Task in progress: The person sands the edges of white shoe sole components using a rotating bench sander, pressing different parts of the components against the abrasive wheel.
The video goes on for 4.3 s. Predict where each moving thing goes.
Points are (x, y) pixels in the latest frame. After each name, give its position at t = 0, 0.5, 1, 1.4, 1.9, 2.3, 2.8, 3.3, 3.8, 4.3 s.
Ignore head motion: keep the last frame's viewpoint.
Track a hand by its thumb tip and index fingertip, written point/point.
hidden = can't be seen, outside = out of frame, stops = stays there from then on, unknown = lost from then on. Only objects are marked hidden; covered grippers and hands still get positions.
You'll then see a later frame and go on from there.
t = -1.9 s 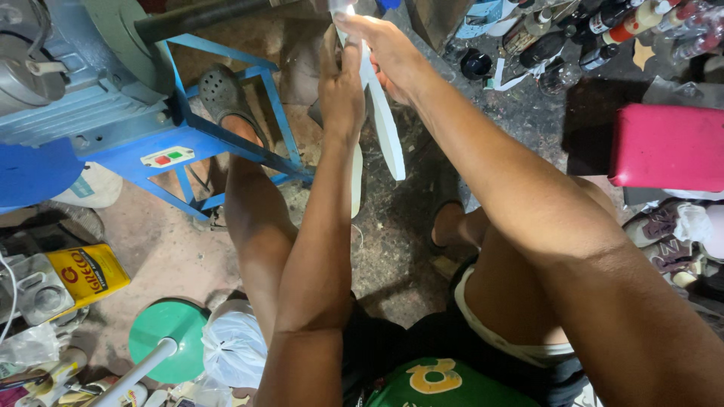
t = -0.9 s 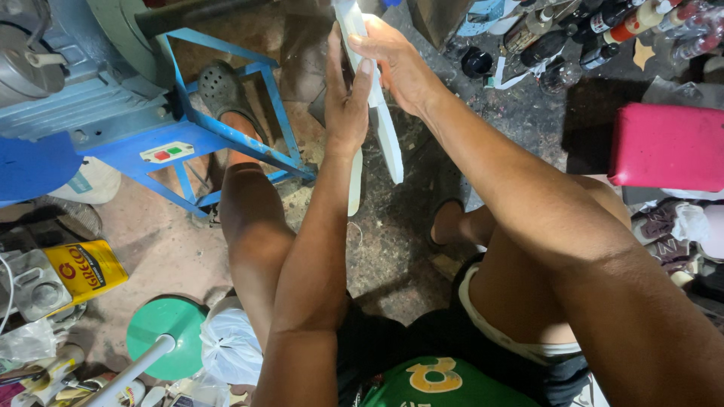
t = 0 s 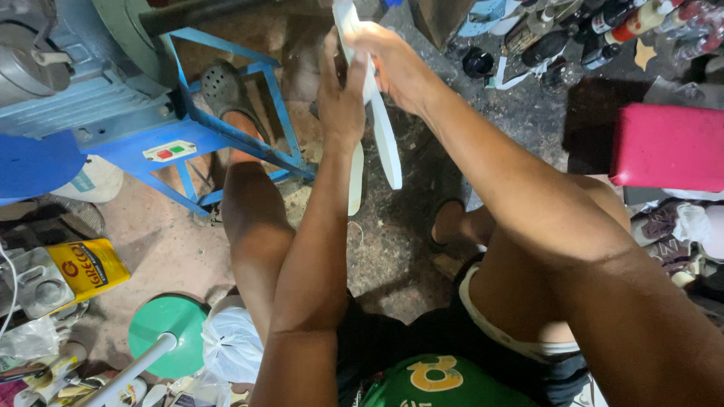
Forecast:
white shoe sole: (372, 88) (373, 87) (373, 93) (374, 92) (370, 87) (372, 90) (364, 64) (351, 40) (353, 27) (352, 32)
left hand: (362, 56)/(333, 31) (357, 43)/(336, 24) (367, 64)/(338, 26) (376, 80)/(332, 24) (354, 42)/(339, 23) (369, 60)/(336, 21) (383, 98)/(343, 28) (380, 60)/(345, 28) (380, 48)/(348, 14) (377, 48)/(342, 10)
right hand: (350, 40)/(346, 42) (353, 26)/(345, 31) (357, 48)/(344, 28) (363, 61)/(339, 24) (348, 24)/(347, 46) (356, 38)/(347, 27) (353, 67)/(355, 40) (339, 48)/(349, 33) (342, 34)/(340, 20) (343, 43)/(348, 18)

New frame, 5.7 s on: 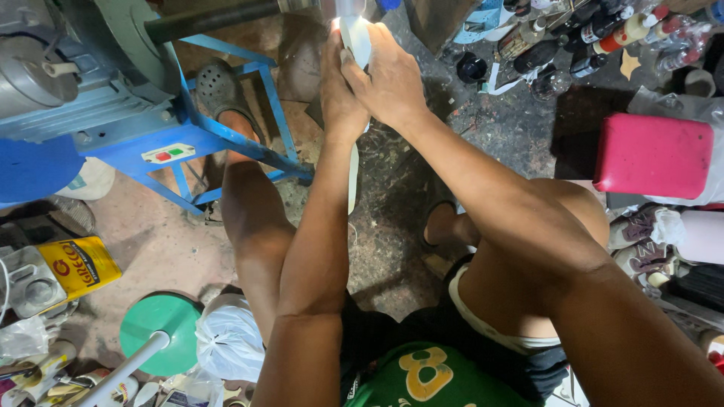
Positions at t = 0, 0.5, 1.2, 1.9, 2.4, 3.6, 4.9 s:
white shoe sole: (359, 47) (356, 35) (356, 43) (358, 47) (359, 34) (354, 59) (356, 32)
left hand: (370, 58)/(335, 22) (375, 57)/(352, 28) (377, 61)/(339, 23) (375, 58)/(340, 21) (380, 58)/(352, 29) (357, 62)/(325, 24) (340, 29)/(364, 24)
right hand: (346, 56)/(353, 31) (342, 39)/(349, 43) (346, 53)/(350, 30) (345, 58)/(356, 31) (344, 39)/(359, 45) (343, 75)/(356, 57) (344, 46)/(365, 40)

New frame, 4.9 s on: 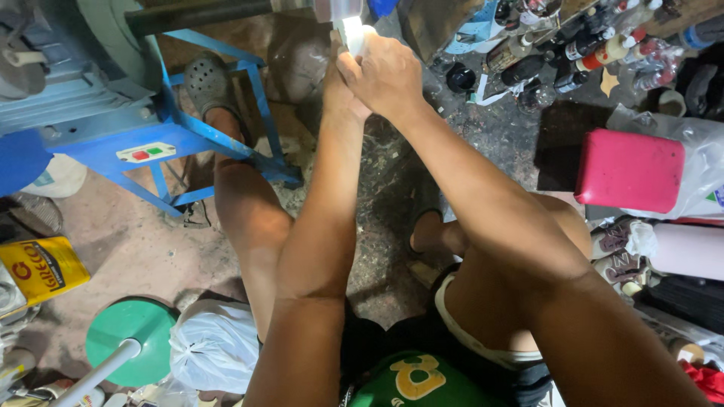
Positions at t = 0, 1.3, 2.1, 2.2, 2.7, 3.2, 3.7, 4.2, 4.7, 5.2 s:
left hand: (336, 34)/(361, 31) (330, 36)/(353, 26) (335, 39)/(355, 26) (337, 38)/(354, 27) (332, 32)/(353, 24) (327, 33)/(355, 29) (324, 35)/(353, 33) (331, 48)/(356, 43) (330, 29)/(351, 26) (331, 29)/(353, 25)
right hand: (343, 53)/(363, 47) (345, 58)/(360, 44) (339, 46)/(362, 51) (337, 44)/(362, 49) (338, 44)/(358, 46) (341, 53)/(360, 43) (343, 65)/(356, 38) (346, 67)/(361, 51) (341, 45)/(362, 47) (345, 48)/(363, 41)

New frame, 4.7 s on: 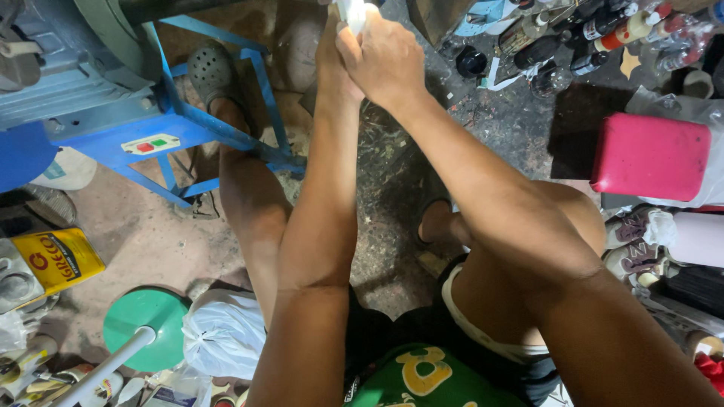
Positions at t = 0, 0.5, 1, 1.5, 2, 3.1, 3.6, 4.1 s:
white shoe sole: (354, 15) (357, 17) (356, 24) (360, 28) (357, 17) (361, 30) (362, 39) (354, 28)
left hand: (333, 12)/(355, 8) (334, 12)/(357, 7) (331, 19)/(366, 18) (343, 32)/(368, 32) (335, 4)/(366, 9) (330, 15)/(365, 21) (331, 26)/(369, 28) (331, 29)/(365, 36)
right hand: (343, 29)/(366, 30) (347, 31)/(367, 24) (352, 44)/(364, 24) (353, 56)/(371, 41) (350, 30)/(368, 29) (355, 46)/(371, 28) (357, 62)/(371, 31) (360, 46)/(356, 36)

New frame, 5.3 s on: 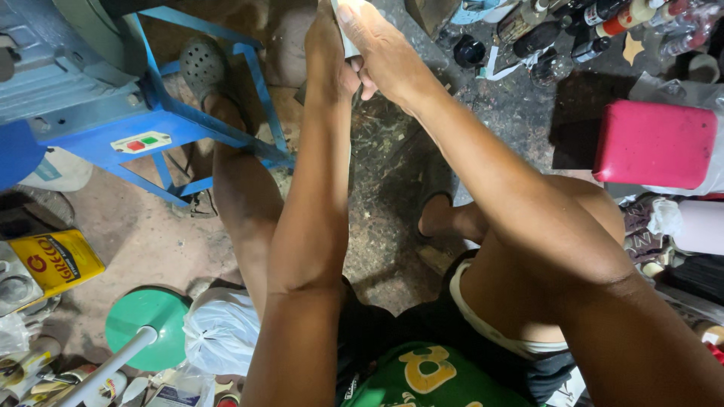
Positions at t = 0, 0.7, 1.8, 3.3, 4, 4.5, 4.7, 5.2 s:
white shoe sole: (345, 25) (345, 29) (345, 30) (358, 115) (380, 79) outside outside outside
left hand: outside/(355, 17) (316, 16)/(357, 30) (319, 21)/(358, 29) (315, 87)/(360, 80) (360, 74)/(386, 79) outside outside outside
right hand: (345, 14)/(336, 8) (349, 45)/(341, 17) (354, 35)/(340, 28) (390, 167)/(374, 164) (380, 157)/(401, 162) (350, 36)/(351, 22) (353, 25)/(347, 6) outside/(354, 4)

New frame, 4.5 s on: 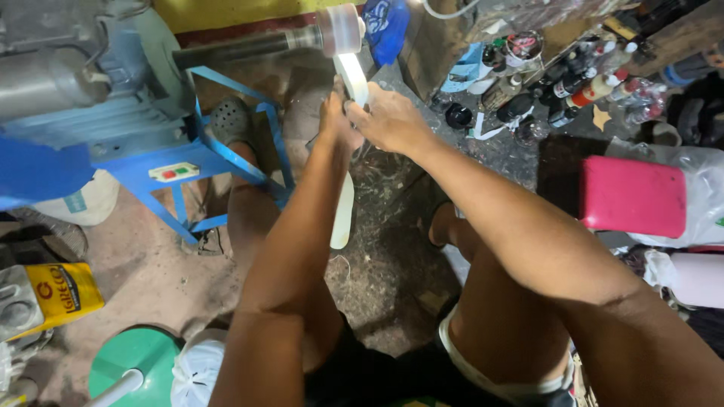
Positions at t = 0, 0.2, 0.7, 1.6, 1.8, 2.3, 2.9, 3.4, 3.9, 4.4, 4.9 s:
left hand: (334, 79)/(355, 77) (332, 68)/(353, 66) (335, 61)/(350, 61) (348, 71)/(360, 71) (353, 78)/(363, 78) (355, 81)/(363, 79) (343, 77)/(357, 69) (344, 76)/(360, 70) (337, 74)/(358, 68) (332, 76)/(355, 73) (328, 75)/(358, 73)
right hand: (349, 113)/(350, 103) (351, 105)/(347, 92) (335, 76)/(353, 90) (341, 86)/(364, 117) (349, 85)/(359, 88) (346, 83)/(359, 90) (345, 77)/(360, 83) (344, 80)/(362, 87) (345, 83)/(355, 76) (346, 88)/(356, 67) (347, 92)/(358, 73)

